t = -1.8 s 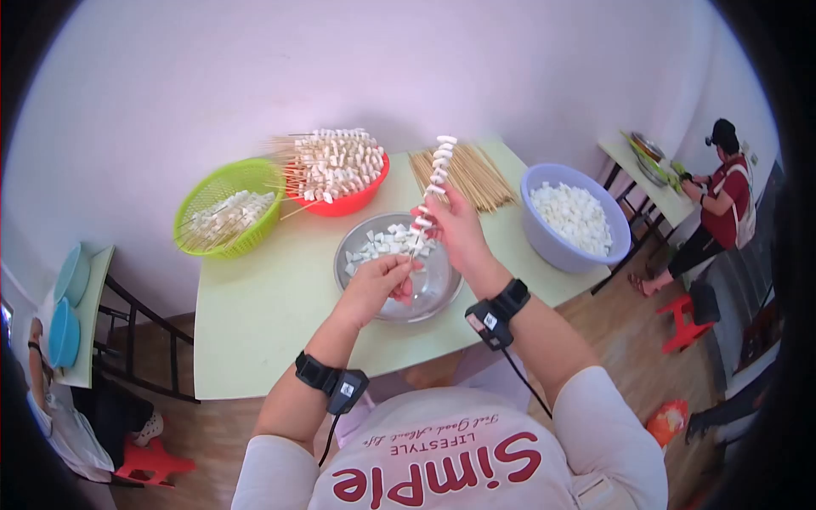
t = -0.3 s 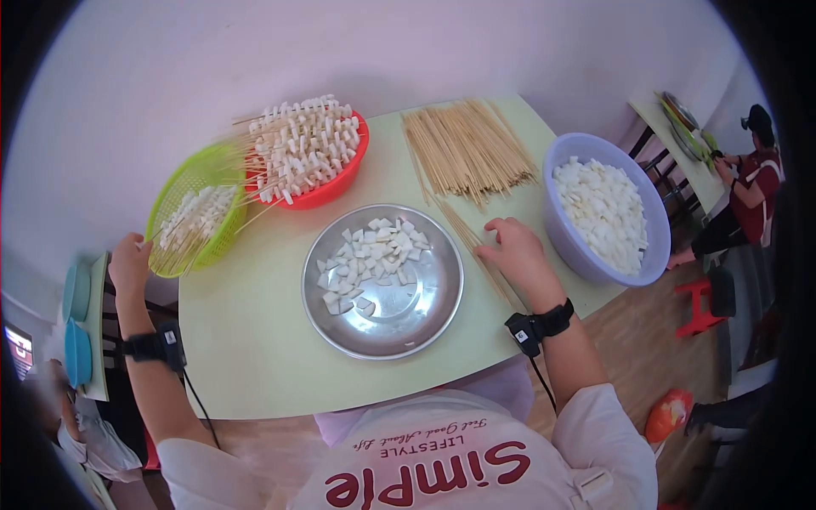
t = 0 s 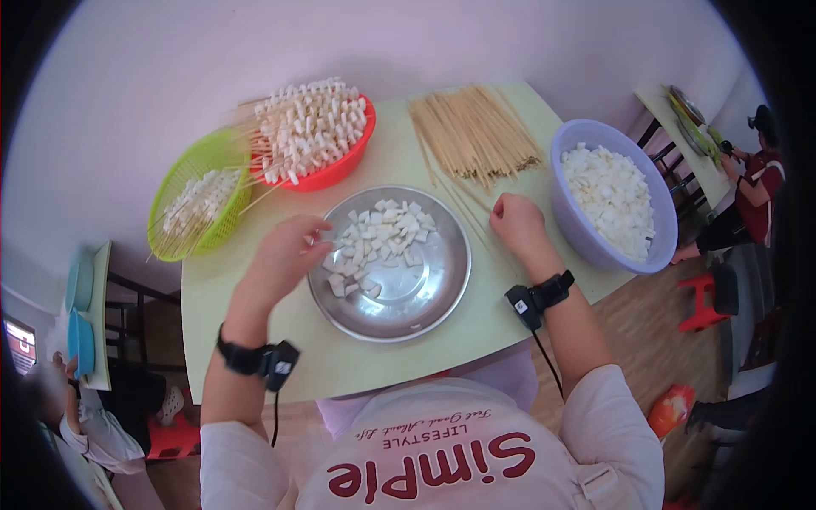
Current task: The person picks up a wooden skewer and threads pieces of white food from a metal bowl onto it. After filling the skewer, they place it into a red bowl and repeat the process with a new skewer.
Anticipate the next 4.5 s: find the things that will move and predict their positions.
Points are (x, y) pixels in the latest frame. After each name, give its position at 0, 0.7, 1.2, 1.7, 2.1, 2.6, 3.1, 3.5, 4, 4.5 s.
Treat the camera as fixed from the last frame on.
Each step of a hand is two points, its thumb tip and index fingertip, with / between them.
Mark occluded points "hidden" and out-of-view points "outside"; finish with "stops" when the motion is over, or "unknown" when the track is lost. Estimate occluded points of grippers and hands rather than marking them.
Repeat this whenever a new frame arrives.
wooden skewer: (479, 201) (437, 192) (412, 224) (399, 236) (394, 242) (398, 244) (400, 245) (389, 230) (375, 218) (381, 210)
white food piece: hidden hidden (343, 194) (331, 192) (327, 190) (393, 234) (393, 233) (401, 219) hidden hidden
white food piece: hidden hidden hidden hidden hidden (330, 194) (338, 195) (355, 198) hidden hidden
white food piece: hidden hidden hidden hidden hidden hidden hidden hidden (315, 185) (379, 212)
left hand: (328, 248)/(326, 229) (367, 240)/(366, 225) (346, 196)/(346, 192) (330, 197)/(329, 194) (326, 197)/(322, 195) (329, 201)/(323, 197) (335, 203)/(332, 196) (347, 209)/(342, 204) (314, 198)/(308, 191) (378, 222)/(373, 212)
right hand: (496, 213)/(499, 212) (416, 185)/(411, 168) (397, 209)/(381, 194) (396, 234)/(379, 212) (392, 242)/(376, 224) (392, 243)/(374, 226) (394, 240)/(376, 226) (391, 231)/(380, 225) (392, 228)/(391, 235) (394, 220)/(386, 238)

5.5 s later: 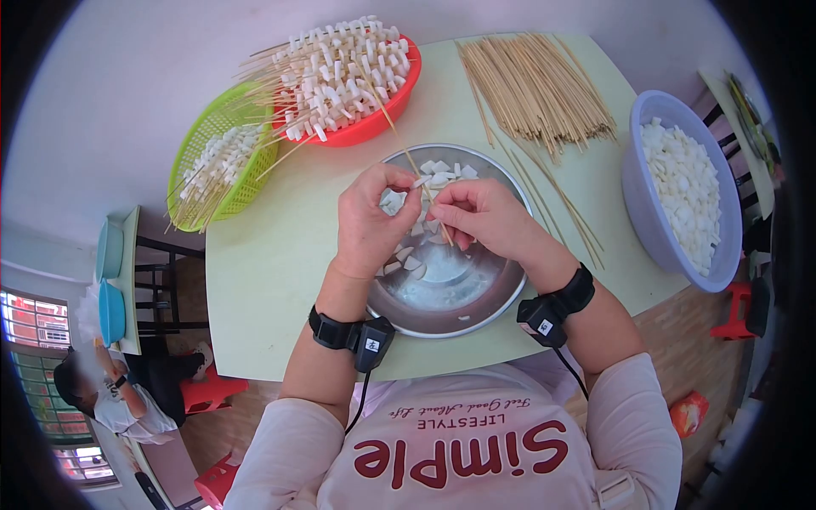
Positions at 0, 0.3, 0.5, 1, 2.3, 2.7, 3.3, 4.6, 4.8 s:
wooden skewer: (417, 173) (418, 174) (447, 181) (460, 175) (444, 212) (444, 214) (443, 216) (406, 184) (405, 178)
white food piece: hidden hidden hidden (475, 202) hidden hidden (470, 240) hidden hidden
white food piece: (420, 181) (418, 178) (450, 204) hidden (437, 201) (437, 201) (437, 201) hidden hidden
white food piece: hidden hidden hidden hidden (350, 152) (347, 151) (353, 153) (422, 192) (431, 188)
left hand: (416, 191)/(406, 183) (413, 188)/(407, 179) (436, 207)/(438, 195) (414, 212)/(412, 196) (340, 156)/(342, 151) (337, 155)/(338, 152) (347, 157)/(345, 152) (342, 160)/(335, 158) (356, 163)/(350, 161)
right hand: (433, 215)/(435, 223) (431, 218)/(436, 218) (448, 176)/(438, 176) (459, 167)/(446, 160) (440, 215)/(419, 191) unknown

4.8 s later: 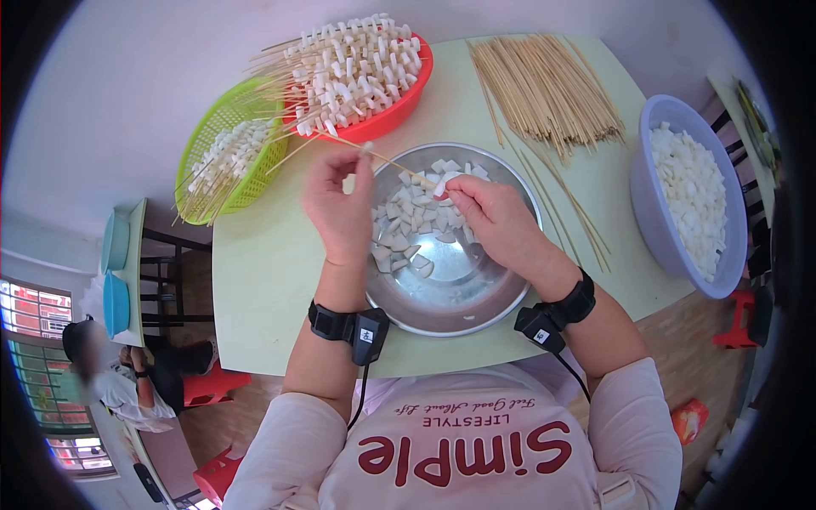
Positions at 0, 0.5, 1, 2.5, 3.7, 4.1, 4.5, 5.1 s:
wooden skewer: (416, 176) (424, 171) (429, 174) (470, 168) (408, 205) (410, 202) (417, 191) (445, 191)
white food piece: (441, 186) (442, 181) (443, 182) (462, 160) hidden hidden hidden hidden
white food piece: (367, 149) (423, 168) (428, 172) (453, 143) hidden hidden hidden hidden
white food piece: hidden hidden hidden hidden (306, 156) (312, 155) (363, 155) (415, 167)
left hand: (366, 159)/(361, 157) (415, 180)/(408, 172) (417, 185)/(412, 176) (392, 230)/(397, 220) (309, 163)/(301, 158) (315, 163)/(306, 159) (358, 170)/(348, 160) (401, 187)/(394, 170)
right hand: (455, 197)/(446, 197) (455, 195)/(450, 196) (452, 195)/(442, 204) (471, 173)/(468, 147) (445, 224)/(416, 195) (446, 222)/(417, 194) (448, 215)/(424, 184) (454, 204)/(434, 168)

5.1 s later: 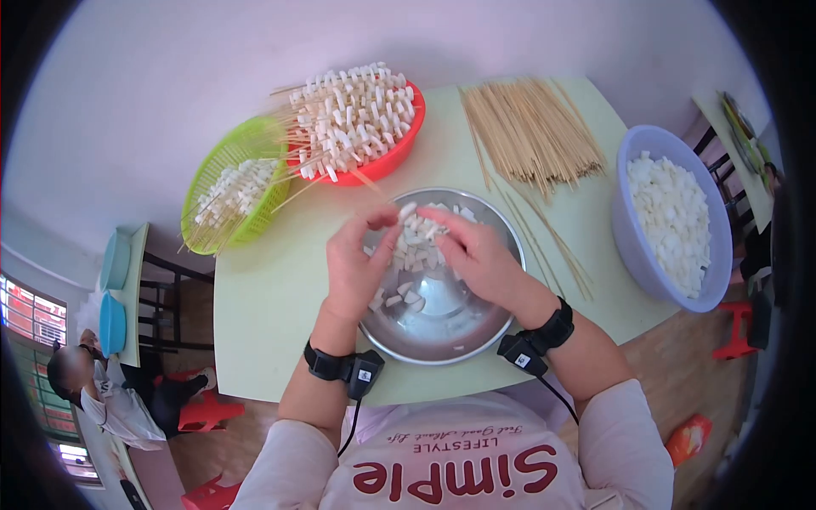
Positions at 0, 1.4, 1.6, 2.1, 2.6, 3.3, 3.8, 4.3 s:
wooden skewer: (433, 232) (491, 172) (489, 168) (480, 174) (400, 239) (398, 247) stops
white food piece: (407, 210) (485, 149) (483, 149) (472, 153) (393, 235) (391, 244) stops
left hand: (394, 229)/(387, 213) (417, 246)/(422, 237) (418, 243)/(424, 227) (448, 245)/(452, 231) (326, 209)/(321, 201) (312, 209)/(307, 206) (313, 210)/(306, 206) (318, 211)/(312, 207)
right hand: (441, 243)/(424, 211) (487, 191)/(488, 160) (486, 192)/(485, 162) (479, 195)/(477, 164) (430, 261)/(405, 227) (429, 265)/(402, 237) stops

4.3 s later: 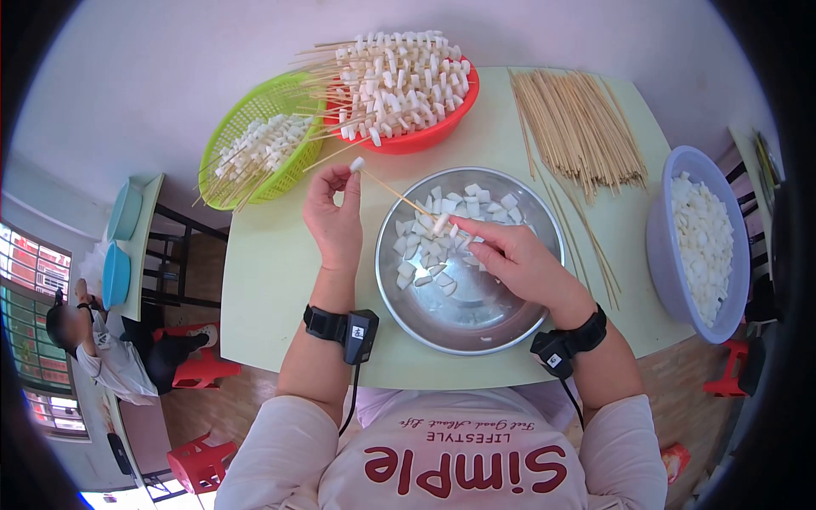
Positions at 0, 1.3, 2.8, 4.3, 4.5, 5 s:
wooden skewer: (444, 227) (446, 217) (438, 213) (637, 196) (504, 218) (546, 190)
white food piece: (357, 164) (389, 173) (431, 209) hidden hidden hidden
left hand: (356, 176)/(349, 170) (392, 188)/(388, 163) (428, 221)/(446, 198) (432, 200)/(436, 171) (464, 202)/(473, 174) (468, 215)/(474, 202)
right hand: (477, 252)/(452, 220) (478, 245)/(457, 207) (476, 247)/(454, 215) (644, 185)/(643, 144) (483, 216)/(488, 154) (555, 155)/(536, 145)

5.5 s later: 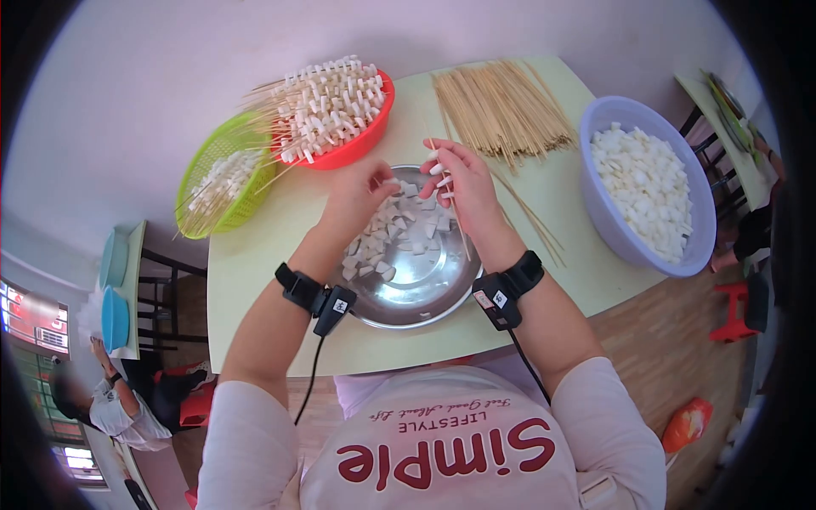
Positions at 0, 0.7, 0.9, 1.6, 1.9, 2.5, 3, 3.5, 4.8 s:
wooden skewer: (442, 178) (393, 229) (391, 227) (389, 225) (391, 223) (395, 220) (381, 214) (381, 202) (453, 150)
white food piece: hidden (324, 181) (324, 180) (323, 180) (326, 181) (350, 184) (361, 202) (367, 196) (449, 122)
white food piece: hidden hidden hidden hidden hidden hidden (320, 180) (347, 185) (447, 110)
left hand: (392, 189)/(389, 181) (319, 185)/(319, 179) (318, 186)/(318, 182) (320, 187)/(317, 181) (322, 189)/(318, 184) (342, 193)/(337, 187) (317, 187)/(316, 183) (345, 193)/(343, 177) (406, 198)/(409, 190)
right hand: (443, 147)/(427, 143) (382, 228)/(363, 204) (382, 229)/(364, 206) (384, 228)/(366, 206) (385, 228)/(367, 207) (388, 222)/(371, 200) (382, 227)/(375, 202) (386, 214)/(382, 197) (451, 143)/(437, 144)

